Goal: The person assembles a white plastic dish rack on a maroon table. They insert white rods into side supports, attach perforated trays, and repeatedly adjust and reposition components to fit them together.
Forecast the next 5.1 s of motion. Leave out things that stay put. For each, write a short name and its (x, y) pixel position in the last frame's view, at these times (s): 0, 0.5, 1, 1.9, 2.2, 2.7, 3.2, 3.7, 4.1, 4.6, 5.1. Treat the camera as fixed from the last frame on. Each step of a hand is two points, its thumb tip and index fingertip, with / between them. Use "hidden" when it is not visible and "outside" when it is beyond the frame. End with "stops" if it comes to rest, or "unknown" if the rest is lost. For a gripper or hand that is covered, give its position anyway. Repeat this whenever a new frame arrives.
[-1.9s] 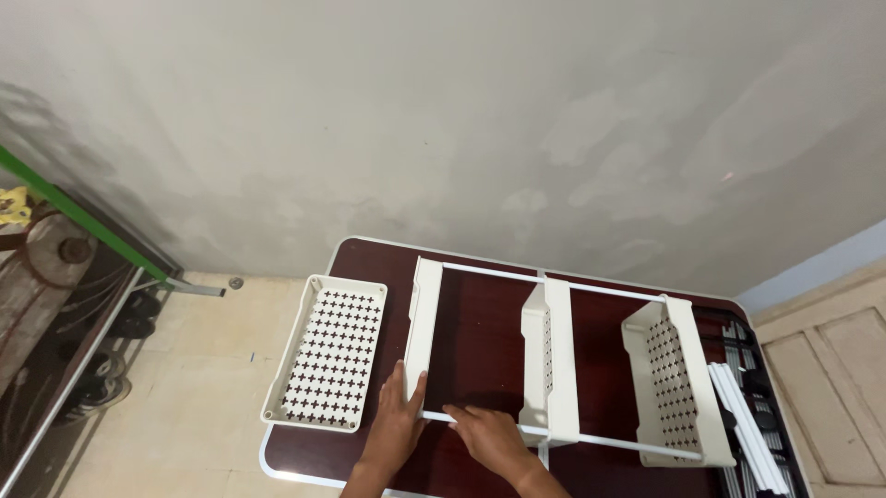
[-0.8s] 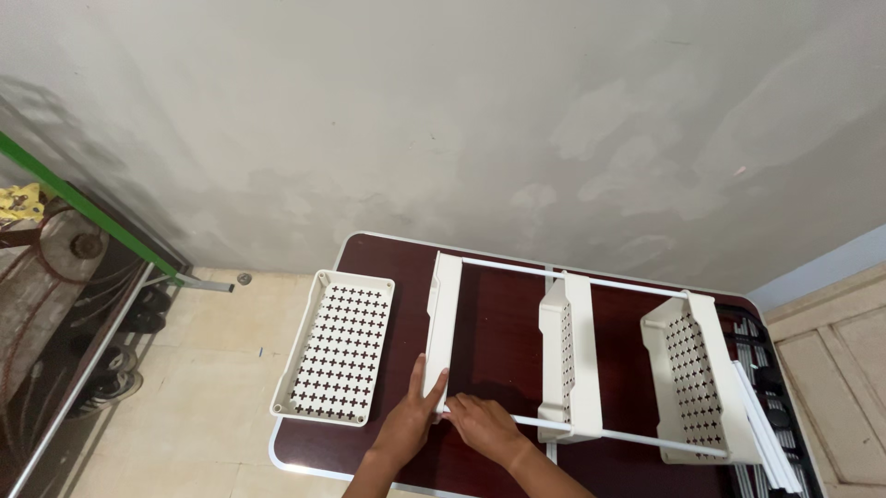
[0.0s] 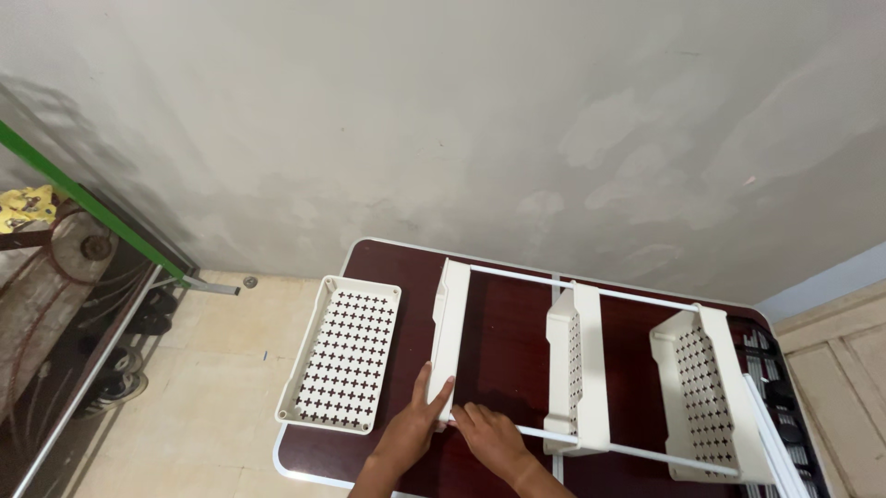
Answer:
white perforated plastic tray: (448, 335) (448, 332) (449, 333) (449, 336) (446, 335) (438, 334) (401, 311) (336, 337) (331, 347) (343, 352) (343, 355)
left hand: (438, 422)/(454, 376) (435, 417)/(452, 375) (433, 415)/(452, 373) (435, 422)/(447, 378) (436, 422)/(445, 377) (426, 419)/(438, 378) (395, 412)/(411, 367) (340, 428)/(368, 403) (342, 441)/(364, 422) (358, 451)/(377, 435) (321, 441)/(332, 398)
right hand: (455, 422)/(459, 409) (448, 420)/(461, 416) (447, 419)/(461, 412) (449, 429)/(463, 417) (444, 425)/(456, 400) (428, 409)/(438, 374) (408, 405)/(417, 367) (366, 421)/(375, 376) (364, 439)/(374, 391) (380, 449)/(392, 401) (374, 448)/(398, 393)

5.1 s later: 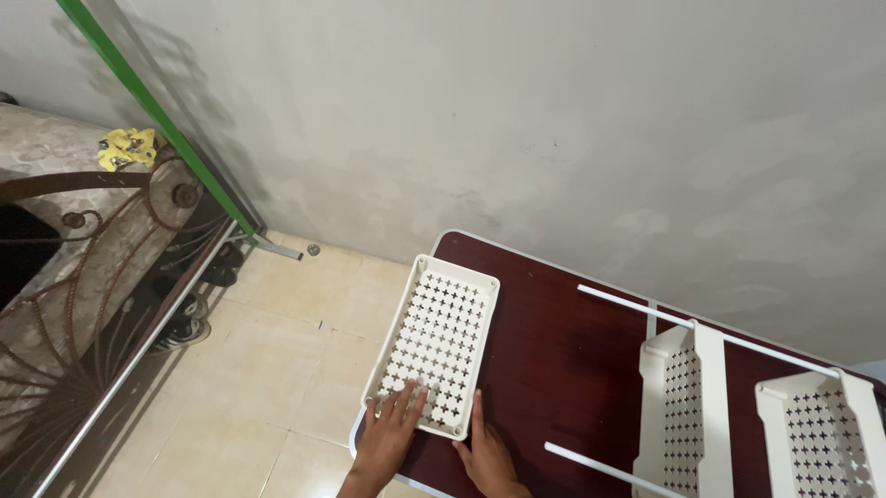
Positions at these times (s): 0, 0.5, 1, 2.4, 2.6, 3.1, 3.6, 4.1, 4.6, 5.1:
white rod: (613, 472) (613, 472) (613, 472) (613, 472) (613, 472) (613, 472) (604, 460) (597, 456) (596, 459) (586, 446)
left hand: (405, 428)/(422, 388) (429, 437)/(444, 413) (426, 435)/(439, 419) (543, 426)/(547, 383) (571, 431)/(578, 388) (638, 484)/(640, 432) outside/(659, 478) (648, 481)/(646, 470) (660, 495)/(639, 472) (654, 493)/(609, 474)
right hand: (454, 443)/(483, 392) (458, 441)/(470, 401) (468, 453)/(475, 403) (571, 436)/(594, 400) (608, 439)/(631, 405) (643, 482)/(692, 430) outside/(710, 453) (666, 495)/(707, 454) outside/(702, 456) (658, 495)/(703, 457)

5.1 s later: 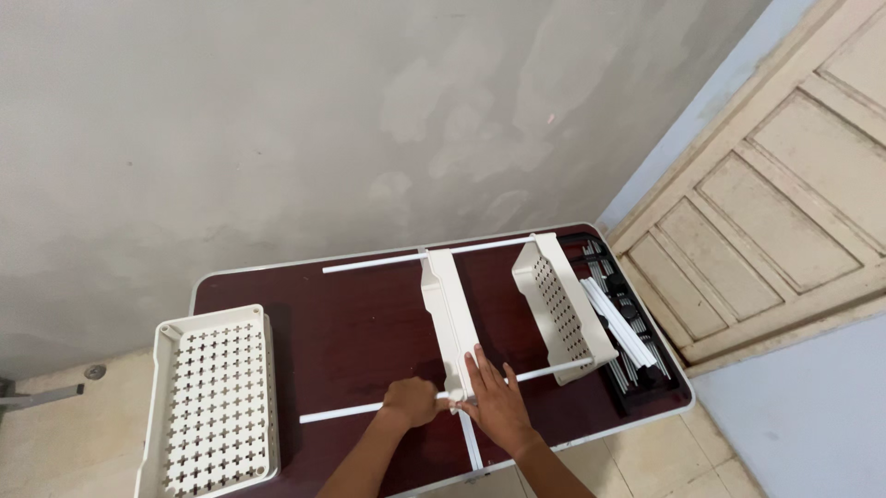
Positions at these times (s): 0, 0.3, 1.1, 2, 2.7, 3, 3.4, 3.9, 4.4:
white rod: (374, 407) (368, 391) (432, 332) (546, 279) (622, 265) (645, 278) (660, 279) (642, 300) (646, 299)
left hand: (455, 407)/(422, 415) (413, 408)/(417, 392) (436, 356)/(462, 318) (516, 314)/(547, 283) (591, 325)/(609, 292) (620, 340)/(628, 306) (616, 346)/(619, 310) (611, 358)/(613, 328) (614, 360)/(615, 328)
right hand: (455, 406)/(470, 356) (449, 406)/(469, 355) (479, 372)/(477, 351) (548, 337)/(550, 322) (613, 338)/(620, 325) (635, 345)/(638, 333) (648, 339)/(647, 329) (642, 345)/(639, 335) (637, 343)/(637, 338)

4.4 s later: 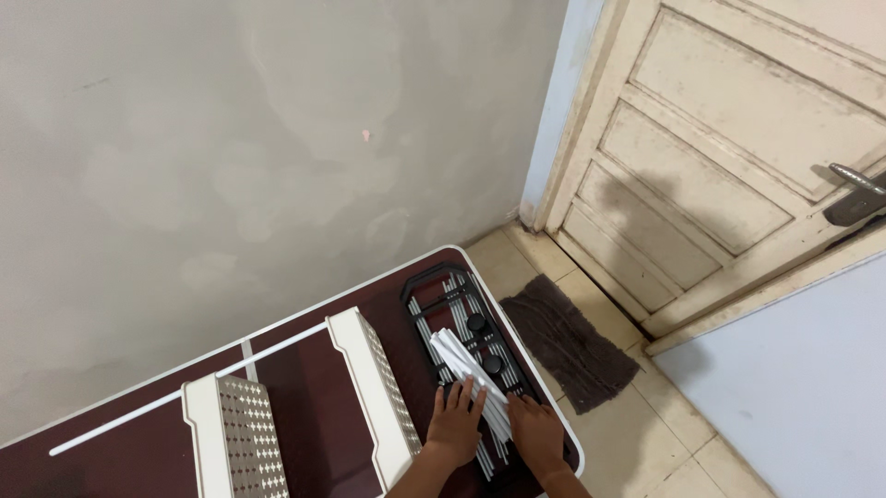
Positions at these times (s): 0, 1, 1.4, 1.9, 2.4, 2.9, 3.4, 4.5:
white perforated plastic tray: (235, 440) (235, 440) (235, 440) (235, 440) (235, 440) (235, 440) (235, 440) (258, 441)
left hand: (479, 437)/(483, 388) (479, 430)/(474, 383) (470, 415)/(461, 371) (399, 437)/(388, 389) (296, 480)/(284, 431) (223, 497)/(210, 449) (202, 470)/(185, 430) (208, 410)/(193, 373)
right hand: (508, 406)/(510, 396) (496, 411)/(499, 381) (478, 400)/(484, 367) (416, 419)/(422, 380) (319, 447)/(321, 406) (255, 466)/(262, 423) (231, 447)/(239, 404) (216, 425)/(215, 381)

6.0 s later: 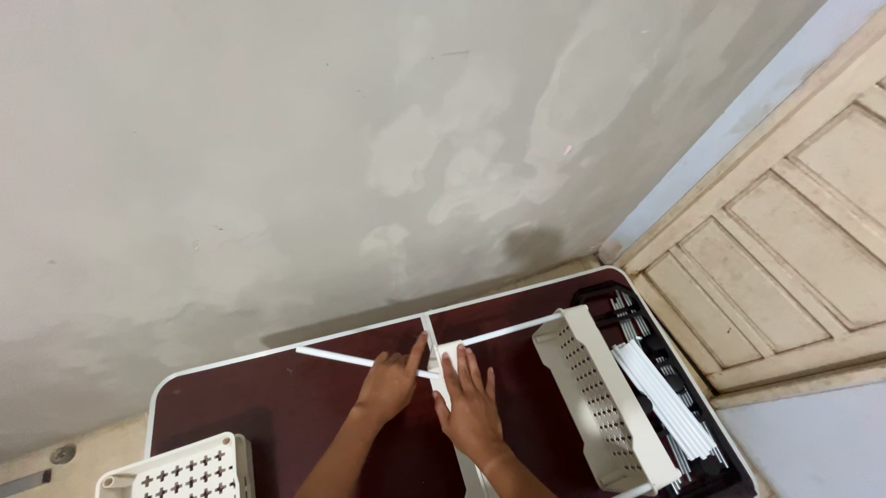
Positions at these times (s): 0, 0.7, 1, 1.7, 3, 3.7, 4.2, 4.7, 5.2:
white rod: (365, 362) (373, 369) (410, 355) (535, 375) (697, 391) (698, 390) hidden hidden hidden
left hand: (409, 377)/(421, 333) (420, 391)/(451, 356) (423, 373)/(451, 335) (530, 388)/(549, 342) (685, 435)/(688, 389) (693, 451)/(678, 410) (683, 466)/(670, 420) (682, 469)/(670, 425) (685, 469)/(681, 420)
right hand: (436, 394)/(445, 358) (433, 400)/(434, 380) (452, 404)/(457, 383) (555, 416)/(553, 384) (683, 441)/(685, 414) (677, 444)/(678, 415) (678, 456)/(681, 414) (676, 444)/(677, 420) (687, 447)/(685, 413)

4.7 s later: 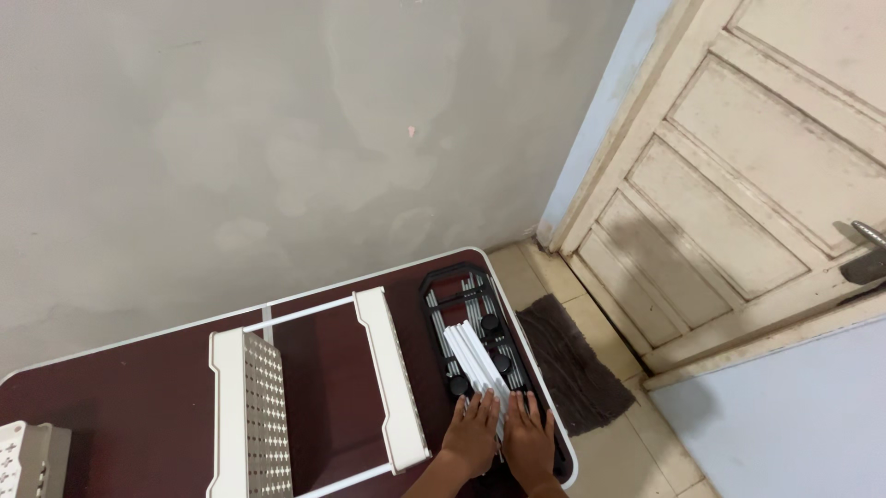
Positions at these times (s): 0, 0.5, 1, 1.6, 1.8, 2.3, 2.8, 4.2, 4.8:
left hand: (498, 444)/(496, 399) (494, 443)/(498, 394) (476, 425)/(478, 379) (424, 445)/(420, 394) (395, 464)/(393, 403) (342, 492)/(322, 411) outside/(280, 432) outside/(275, 441) outside/(271, 440)
right hand: (507, 419)/(513, 394) (503, 421)/(506, 387) (491, 407)/(499, 374) (444, 431)/(451, 395) (418, 442)/(425, 404) (351, 461)/(356, 419) outside/(300, 466) outside/(303, 486) outside/(288, 486)

